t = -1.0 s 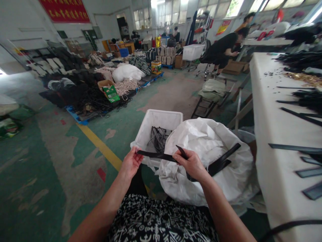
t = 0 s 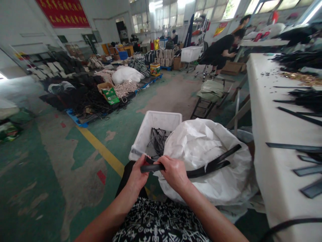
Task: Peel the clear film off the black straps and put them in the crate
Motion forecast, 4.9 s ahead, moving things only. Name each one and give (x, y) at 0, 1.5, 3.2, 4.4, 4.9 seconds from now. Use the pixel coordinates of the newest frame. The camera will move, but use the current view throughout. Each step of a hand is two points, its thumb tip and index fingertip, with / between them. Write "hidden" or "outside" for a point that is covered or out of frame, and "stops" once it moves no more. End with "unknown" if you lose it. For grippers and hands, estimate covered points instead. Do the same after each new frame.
black strap: (194, 173) (212, 167) (132, 145) (157, 156) (165, 158)
clear plastic sleeve: hidden (143, 147) hidden (152, 144) (160, 146)
black strap: (204, 169) (202, 174) (224, 167) (222, 178) (226, 184)
right hand: (159, 164)/(160, 166) (162, 160)/(162, 161) (178, 157)/(176, 155) (162, 164)/(165, 171) (167, 156)/(167, 165)

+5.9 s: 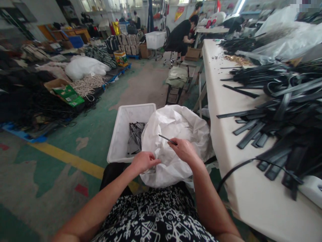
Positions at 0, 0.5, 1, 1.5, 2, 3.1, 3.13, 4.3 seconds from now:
black strap: (169, 140) (197, 162) (200, 164) (189, 169) (185, 174) (186, 170) stops
clear plastic sleeve: (158, 161) (135, 145) outside (89, 127) (108, 159) (111, 159) (111, 159) (112, 156)
left hand: (159, 160)/(154, 163) (127, 149)/(124, 155) (8, 137)/(7, 136) (116, 148)/(116, 148) (121, 148)/(122, 147) (134, 154)/(135, 154) (132, 153)/(134, 153) (130, 155)/(131, 155)
right hand: (169, 143)/(170, 145) (164, 148)/(164, 155) (165, 148)/(166, 154) (147, 158)/(152, 173) (138, 167)/(141, 179) (143, 158)/(145, 164) (143, 158)/(145, 164) (144, 165)/(140, 158)

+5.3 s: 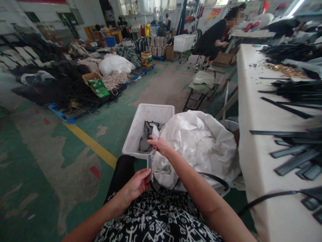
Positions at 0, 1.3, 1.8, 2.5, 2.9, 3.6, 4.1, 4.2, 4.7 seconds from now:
black strap: (196, 174) (157, 149) (193, 164) (154, 151) (157, 148) hidden hidden hidden hidden
clear plastic sleeve: (151, 153) (137, 137) (137, 139) (147, 146) (156, 142) hidden hidden hidden hidden
clear plastic sleeve: hidden hidden hidden hidden hidden (182, 153) (188, 150) (191, 150) (190, 153)
left hand: (151, 171)/(151, 173) (139, 140)/(140, 141) (138, 140)/(139, 139) (141, 140)/(141, 140) (156, 140)/(155, 140) (164, 141)/(162, 140) (152, 179)/(153, 176) (160, 168)/(160, 169) (192, 168)/(192, 168)
right hand: (147, 140)/(149, 139) (160, 151)/(164, 155) (159, 152)/(162, 156) (162, 155)/(164, 159) (175, 145)/(175, 151) (180, 154)/(186, 153) (190, 146)/(190, 149) (195, 145)/(195, 148) (201, 140)/(200, 144)

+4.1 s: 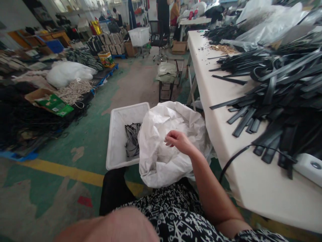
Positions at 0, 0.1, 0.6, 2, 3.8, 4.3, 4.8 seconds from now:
clear plastic sleeve: (165, 144) (166, 144) (163, 147) (139, 163) hidden hidden hidden
bunch of black straps: hidden hidden hidden hidden hidden (258, 103) (203, 118)
left hand: (125, 196)/(129, 190) (131, 180)/(135, 178) (171, 161)/(172, 160) (140, 166)/(144, 169) unknown
right hand: (166, 139)/(166, 141) (167, 137)/(169, 140) (166, 133)/(168, 136) (137, 162)/(135, 166) unknown

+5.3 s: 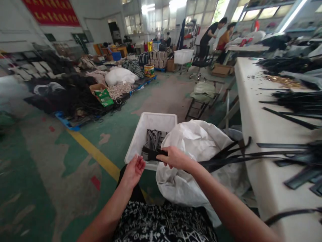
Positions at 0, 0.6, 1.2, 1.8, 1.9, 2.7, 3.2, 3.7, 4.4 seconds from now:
clear plastic sleeve: (137, 155) (135, 158) (142, 156) (143, 149) (143, 148) (149, 150) (151, 150) (153, 148) (165, 133)
bunch of black straps: (209, 163) (204, 171) (206, 168) (206, 164) (212, 166) (209, 163) (211, 162) (214, 162) (227, 159)
black strap: hidden hidden hidden (162, 158) (161, 157) (163, 156) (163, 156) (162, 156) (167, 133)
left hand: (137, 156)/(138, 157) (142, 158)/(140, 160) (142, 157)/(142, 160) (149, 152)/(150, 155) (149, 152)/(150, 155) (155, 151)/(157, 153) (154, 150)/(155, 150) (153, 150)/(154, 150) (168, 118)/(167, 119)
right hand: (158, 158)/(161, 162) (155, 167)/(160, 169) (168, 171)/(163, 162) (168, 158)/(171, 161) (170, 159)/(172, 161) (169, 157)/(170, 158) (169, 157)/(169, 155) (169, 158)/(169, 155) (193, 145)/(191, 143)

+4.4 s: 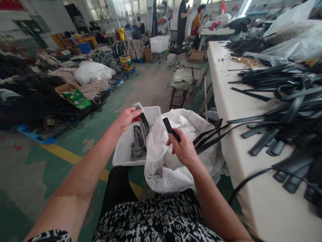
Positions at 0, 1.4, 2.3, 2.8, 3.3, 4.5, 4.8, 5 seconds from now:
bunch of black straps: (200, 143) (218, 135) (194, 147) (193, 149) (193, 146) (186, 155) stops
clear plastic sleeve: hidden (169, 149) (143, 182) (139, 196) (8, 137) (115, 157) (118, 159) (119, 159)
left hand: (143, 112)/(142, 112) (168, 150)/(168, 153) (147, 173)/(148, 167) (146, 190)/(145, 196) (75, 135)/(82, 133) (125, 156)/(127, 156) stops
right hand: (170, 135)/(168, 133) (198, 133)/(193, 135) (148, 150)/(152, 152) (150, 146)/(153, 150) (158, 146)/(161, 154) (143, 165)/(144, 165) stops

